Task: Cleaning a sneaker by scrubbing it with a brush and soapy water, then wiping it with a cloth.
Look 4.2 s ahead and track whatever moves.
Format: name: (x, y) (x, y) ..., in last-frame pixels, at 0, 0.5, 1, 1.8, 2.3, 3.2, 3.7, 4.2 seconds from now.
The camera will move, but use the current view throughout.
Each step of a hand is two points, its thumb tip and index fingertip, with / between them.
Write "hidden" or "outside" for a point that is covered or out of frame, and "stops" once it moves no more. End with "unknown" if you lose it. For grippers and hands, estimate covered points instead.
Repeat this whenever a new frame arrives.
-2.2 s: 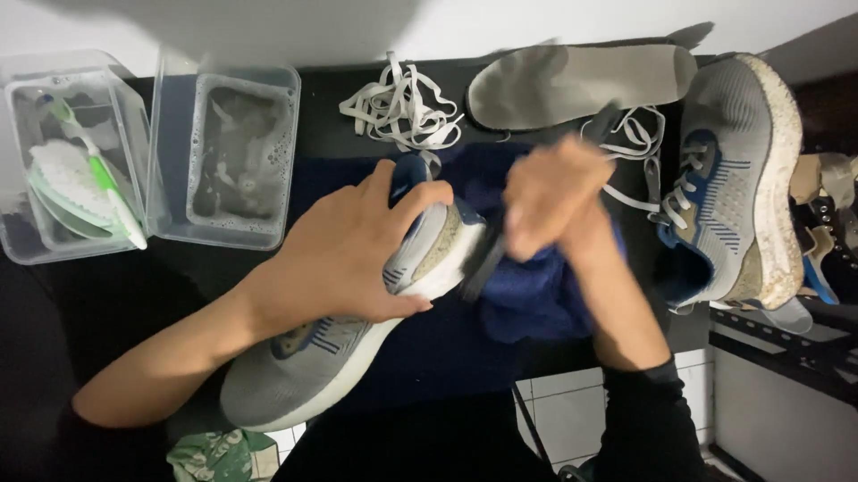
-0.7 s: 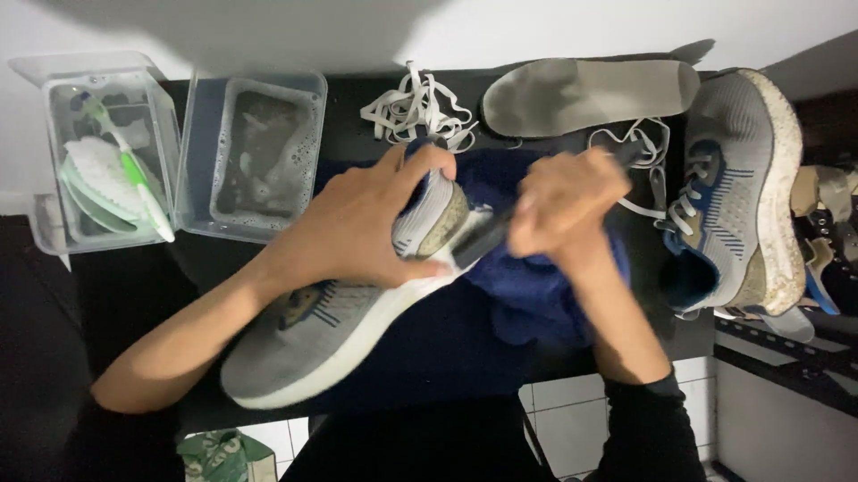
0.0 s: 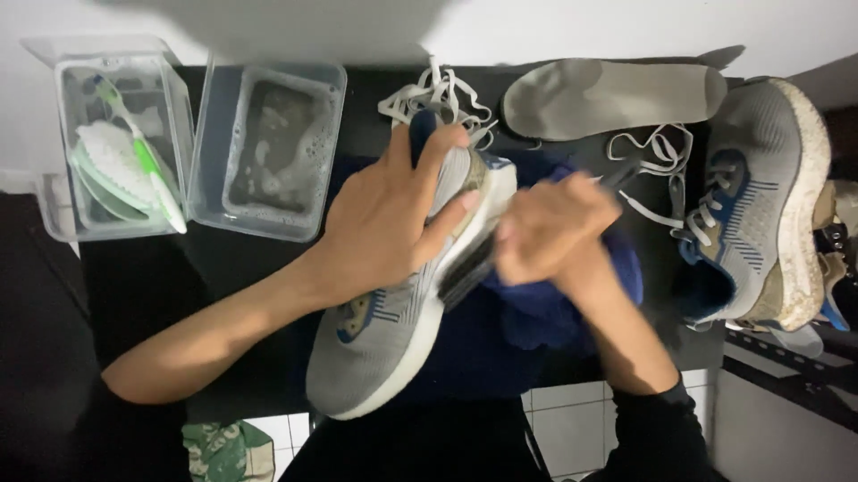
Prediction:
grey and blue unlaced sneaker: (406, 274) (403, 274) (409, 278) (413, 275) (413, 272) (413, 269) (420, 284) (421, 291)
black long-handled brush: (530, 230) (565, 191) (582, 178) (555, 201) (578, 181) (557, 212) (632, 212) (587, 189)
blue microfiber cloth: (563, 295) (563, 295) (563, 295) (563, 295) (563, 295) (563, 295) (563, 295) (582, 226)
left hand: (477, 193)/(462, 142) (470, 191)/(463, 145) (472, 198)/(480, 154) (469, 197)/(478, 149) (467, 192)/(474, 148) (464, 192)/(475, 147) (472, 210)/(487, 166) (479, 212)/(493, 169)
right hand: (515, 196)/(541, 224) (547, 171)/(563, 204) (566, 156)/(581, 195) (553, 169)/(561, 199) (567, 149)/(574, 181) (529, 192)/(555, 211) (565, 250)/(599, 216) (576, 206)/(564, 155)

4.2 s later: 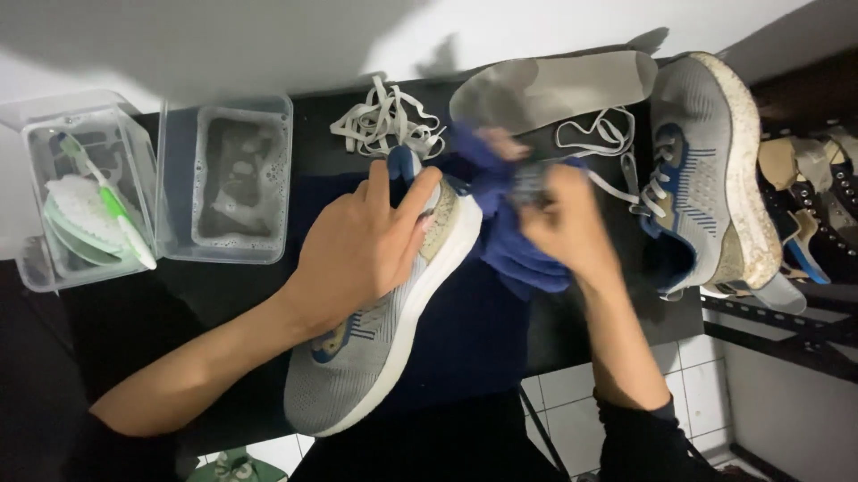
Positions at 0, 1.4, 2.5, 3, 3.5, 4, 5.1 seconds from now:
grey and blue unlaced sneaker: (382, 297) (377, 292) (368, 289) (376, 290) (375, 295) (378, 302) (364, 289)
black long-handled brush: (526, 181) (585, 291) (587, 238) (439, 384) (502, 182) (557, 119) (512, 180)
blue microfiber cloth: (516, 214) (542, 238) (514, 246) (475, 292) (489, 253) (511, 218) (505, 202)
left hand: (427, 216)/(433, 175) (417, 210)/(423, 173) (408, 205)/(416, 167) (419, 214)/(424, 175) (423, 216)/(427, 180) (423, 221)/(432, 189) (424, 293)/(423, 171)
right hand: (520, 199)/(498, 153) (553, 245)/(542, 213) (545, 244)/(530, 212) (418, 334)/(413, 334) (470, 181)/(489, 194) (542, 132)/(588, 101) (475, 183)/(500, 205)

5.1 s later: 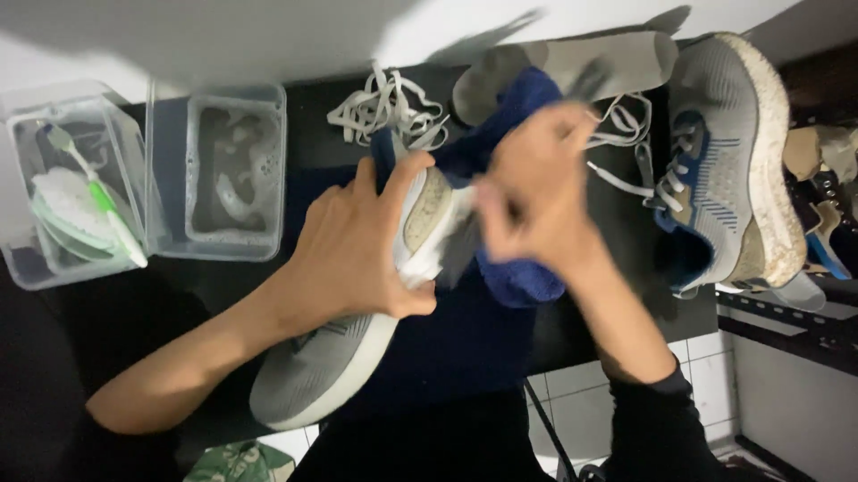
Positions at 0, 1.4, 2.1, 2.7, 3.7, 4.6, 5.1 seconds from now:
black long-handled brush: (523, 174) (543, 136) (529, 126) (540, 123) (557, 179) (525, 223) (543, 181)
right hand: (483, 178)/(510, 201) (520, 113)/(536, 171) (508, 110)/(523, 157) (518, 100)/(526, 146) (538, 159)/(578, 188) (555, 192)/(553, 206) (534, 141)/(546, 191)

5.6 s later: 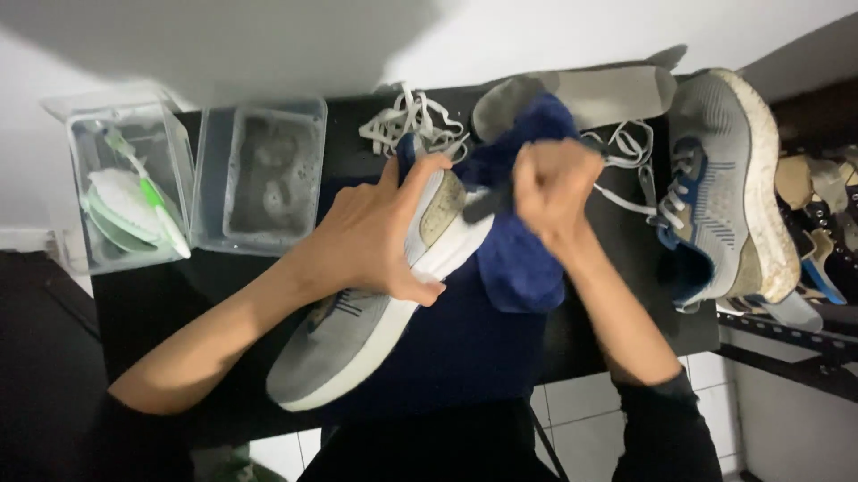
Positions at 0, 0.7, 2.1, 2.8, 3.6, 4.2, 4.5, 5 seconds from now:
grey and blue unlaced sneaker: (378, 278) (386, 273) (396, 297) (401, 303) (399, 300) (401, 306) (408, 312) (399, 281)
black long-handled brush: (550, 181) (563, 183) (529, 345) (578, 305) (617, 309) (509, 310) (622, 175) (552, 220)
blue microfiber cloth: (523, 204) (523, 204) (508, 254) (500, 268) (558, 216) (497, 242) (546, 205) (554, 188)
left hand: (439, 293)/(448, 168) (449, 280)/(443, 158) (461, 307)/(456, 172) (459, 319)/(462, 176) (440, 241)/(448, 173) (452, 238)/(462, 180) (481, 282)/(470, 193) (468, 245)/(455, 163)
right hand: (522, 147)/(542, 189) (543, 157)/(546, 208) (520, 288)/(505, 266) (569, 255)/(568, 247) (567, 259)/(585, 237) (502, 269)/(485, 244) (585, 175)/(606, 147) (519, 233)/(526, 199)

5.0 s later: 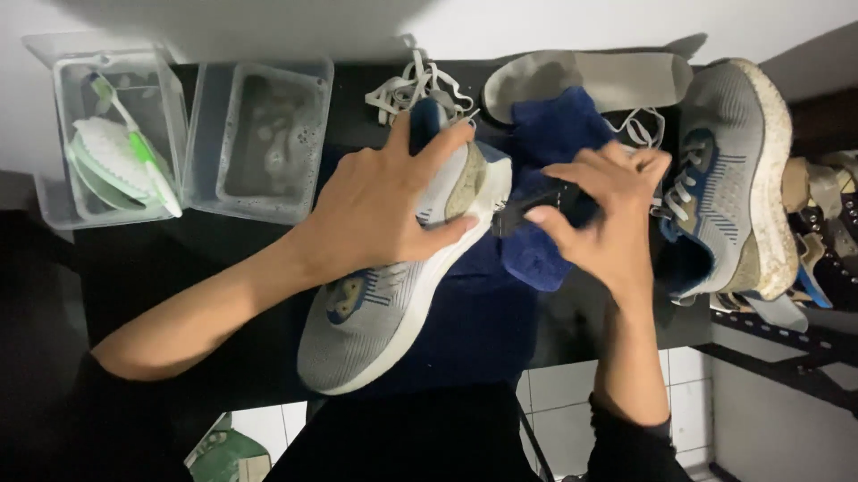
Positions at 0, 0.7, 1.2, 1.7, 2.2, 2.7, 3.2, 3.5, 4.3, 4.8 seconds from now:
grey and blue unlaced sneaker: (402, 257) (406, 268) (478, 272) (437, 307) (354, 315) (371, 310) (362, 308) (359, 312) (345, 309) (348, 310)
black long-handled brush: (563, 204) (558, 182) (615, 161) (633, 223) (508, 209) (492, 222) (487, 229) (492, 214) (479, 214) (548, 130)
left hand: (475, 224)/(468, 137) (477, 263)/(492, 166) (486, 293)/(497, 279) (476, 303)/(520, 276) (394, 350)/(446, 281) (411, 332)/(442, 289) (396, 328)/(420, 294) (393, 329)/(415, 290) (405, 328)/(416, 289) (401, 333)/(411, 288)
right hand: (529, 214)/(537, 182) (523, 220)/(548, 166) (641, 161)/(593, 141) (663, 195)/(605, 197) (476, 234)/(497, 238) (469, 246)/(489, 252) (472, 263)/(490, 257) (470, 257)/(489, 245) (454, 220)/(471, 224) (516, 188)/(563, 165)

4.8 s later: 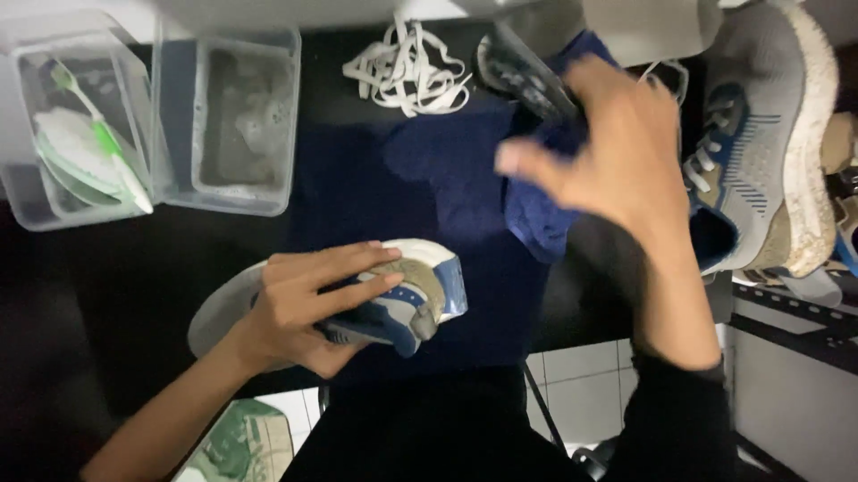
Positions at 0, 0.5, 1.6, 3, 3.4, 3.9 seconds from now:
grey and blue unlaced sneaker: (332, 303) (336, 306) (346, 310) (371, 277) (396, 312) (363, 291)
black long-handled brush: (550, 91) (488, 306) (524, 244) (624, 171) (370, 137) (264, 101)
blue microfiber cloth: (550, 161) (443, 216) (437, 222) (508, 215) (508, 215) hidden
left hand: (392, 323)/(399, 276) (376, 309)/(369, 275) (366, 338)/(371, 277) (376, 345)/(370, 215) (412, 348)/(416, 241) (385, 359)/(361, 222)
right hand: (512, 161)/(569, 130) (500, 308)/(448, 247) (453, 229)/(455, 214) (605, 200)/(598, 176) (396, 152)/(362, 122) (269, 91)/(262, 109)

